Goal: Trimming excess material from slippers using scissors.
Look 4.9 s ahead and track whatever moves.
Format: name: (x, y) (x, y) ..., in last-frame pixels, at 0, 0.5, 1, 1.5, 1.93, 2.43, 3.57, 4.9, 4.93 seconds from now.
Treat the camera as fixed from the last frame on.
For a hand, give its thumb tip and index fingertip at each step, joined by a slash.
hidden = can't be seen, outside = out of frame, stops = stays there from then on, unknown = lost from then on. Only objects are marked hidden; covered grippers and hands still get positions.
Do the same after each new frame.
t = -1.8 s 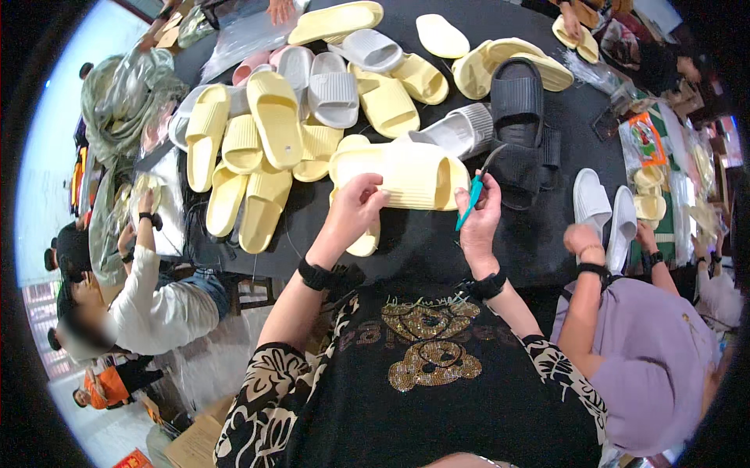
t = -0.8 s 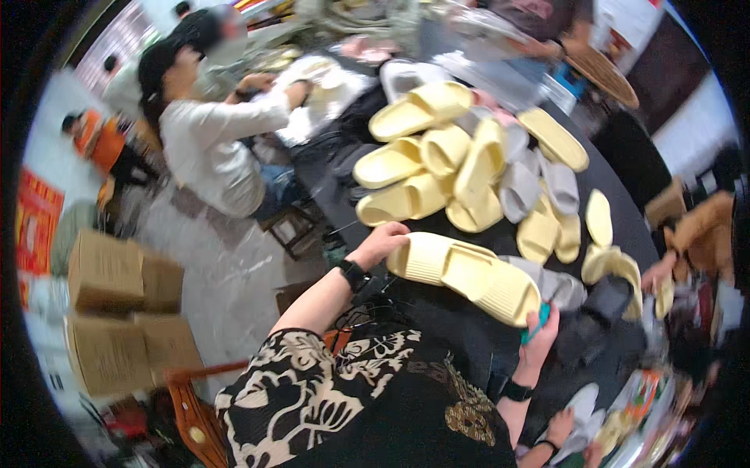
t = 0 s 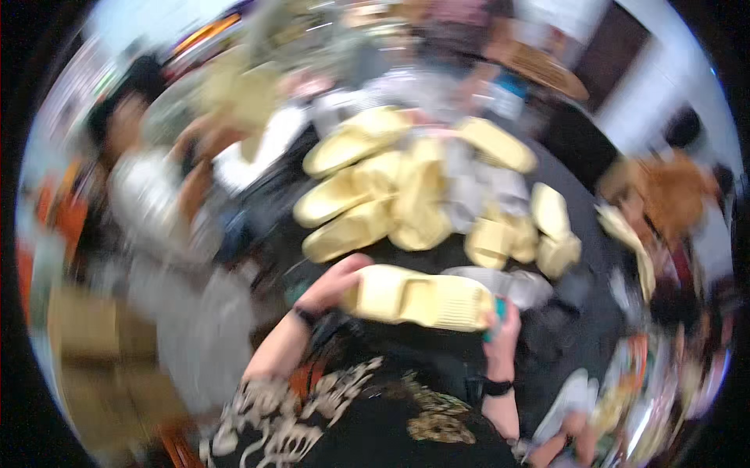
teal-handled scissors: (498, 312) (438, 331) (434, 336) (430, 340) (419, 345) (406, 340) hidden (440, 332) (440, 333)
yellow slipper: (445, 302) (512, 293) (578, 279) (587, 319) (537, 391) stops
yellow slipper: (384, 294) (485, 290) (555, 282) (560, 306) (557, 339) (551, 371) stops
left hand: (365, 275)/(372, 268) (447, 253)/(455, 245) (518, 271)/(523, 266) (551, 283)/(552, 269) (527, 271)/(530, 263) (518, 209)/(492, 78) unknown
right hand: (490, 311)/(496, 297) (435, 335)/(437, 329) (440, 346)/(439, 337) (424, 343)/(429, 333) (415, 354)/(422, 339) (401, 347)/(401, 330) (409, 340)/(402, 326) (434, 332)/(438, 318) (434, 333)/(439, 320)

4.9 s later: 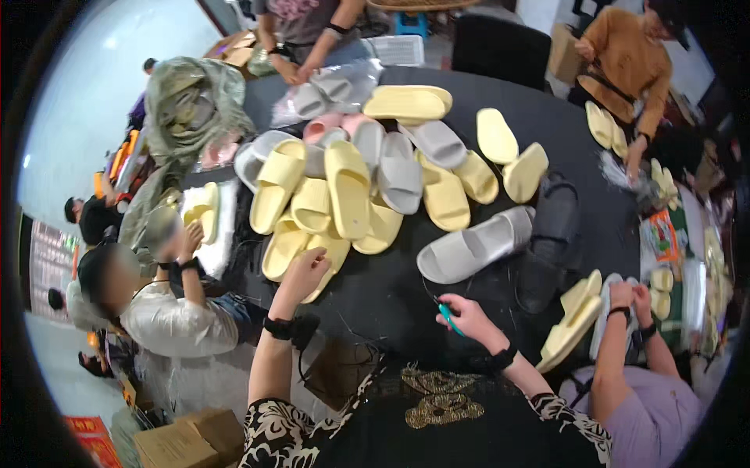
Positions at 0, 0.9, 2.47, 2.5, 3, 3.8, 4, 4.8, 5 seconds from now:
teal-handled scissors: (445, 314) (455, 312) (449, 315) (447, 314) (420, 322) (423, 322) (429, 318) (447, 302) (451, 300)
yellow slipper: (348, 188) (395, 217) (412, 305) (412, 305) (412, 305) (412, 305) (412, 305) (414, 303) (423, 305)
yellow slipper: (379, 227) (379, 227) (379, 227) (379, 227) (379, 227) (379, 227) (379, 227) (391, 246) (391, 243)
left hand: (327, 258)/(323, 248) (353, 252)/(355, 240) (397, 263)/(398, 253) (390, 265)/(391, 256) (376, 277)/(374, 281) (384, 280)/(387, 283) (384, 281)/(387, 286) (410, 274)/(418, 262) (430, 276)/(439, 266)
right hand: (438, 317)/(440, 300) (445, 314)/(458, 295) (434, 323)/(448, 300) (432, 322)/(445, 299) (409, 323)/(406, 311) (420, 322)/(412, 324) (423, 320)/(419, 321) (437, 303)/(450, 288) (442, 302)/(454, 286)

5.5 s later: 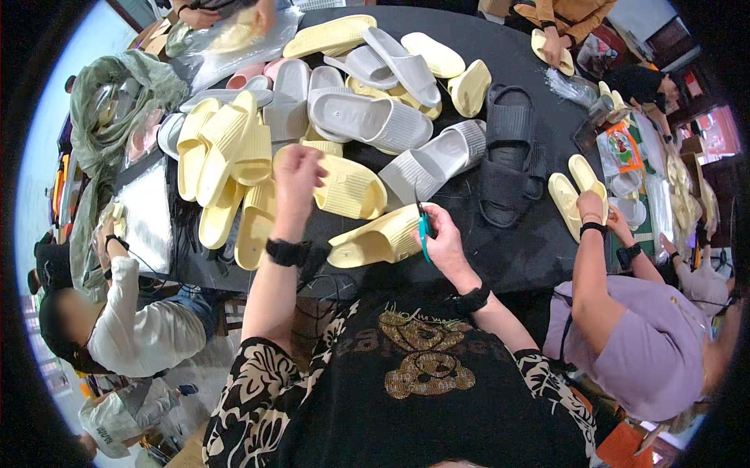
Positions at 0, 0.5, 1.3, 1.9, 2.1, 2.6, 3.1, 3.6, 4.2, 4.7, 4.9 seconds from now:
teal-handled scissors: (423, 226) (450, 204) (458, 178) (434, 210) (493, 180) (485, 191) (424, 224) (388, 234) (411, 211) (383, 224) (376, 222)
yellow slipper: (377, 239) (393, 212) (400, 185) (395, 224) (438, 177) (464, 146) stops
yellow slipper: (337, 184) (337, 184) (327, 208) (348, 252) (367, 171) (463, 87) stops
yellow slipper: (227, 146) (227, 146) (227, 146) (227, 146) (227, 146) (242, 133) (327, 232) (328, 235) (332, 237) stops
yellow slipper: (254, 156) (254, 156) (254, 156) (254, 156) (254, 156) (292, 151) (330, 147) (328, 182) (333, 164) (336, 174) (336, 174)
left hand: (317, 155)/(318, 155) (299, 224)/(294, 219) (317, 234)/(316, 199) (349, 257)/(350, 220) (299, 181)/(287, 162) (237, 136)/(240, 132) (329, 244)/(338, 232) (332, 241)/(331, 228) (338, 193)/(329, 164) (334, 206)/(328, 194) (337, 214)/(334, 213)
right hand: (414, 231)/(423, 207) (439, 207)/(451, 184) (447, 180)/(460, 153) (424, 214)/(429, 188) (482, 173)/(488, 159) (475, 182)/(487, 169) (410, 233)/(415, 205) (383, 242)/(384, 221) (398, 214)/(402, 195) (375, 234)/(378, 212) (371, 235)/(373, 213)

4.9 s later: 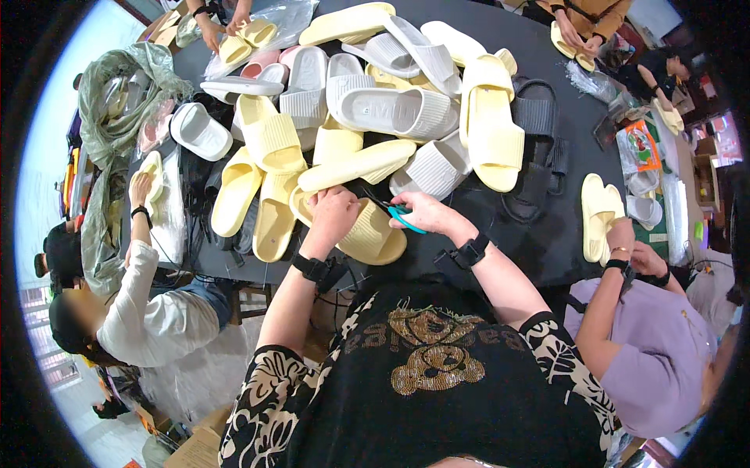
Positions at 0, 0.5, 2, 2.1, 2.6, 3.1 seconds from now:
teal-handled scissors: (397, 213) (399, 213) (418, 209) (423, 210) (427, 221) (414, 186)
yellow slipper: (354, 227) (353, 228) (353, 209) stops
left hand: (357, 204)/(354, 203) (352, 202)/(352, 200) (315, 256)/(312, 254) (327, 242)/(322, 230) (372, 181)/(369, 189) (357, 188)/(357, 180)
right hand: (392, 226)/(393, 203) (391, 223)/(391, 204) (410, 211)/(413, 192) (413, 212)/(416, 193) (415, 220)/(421, 201) (408, 196)/(420, 170)

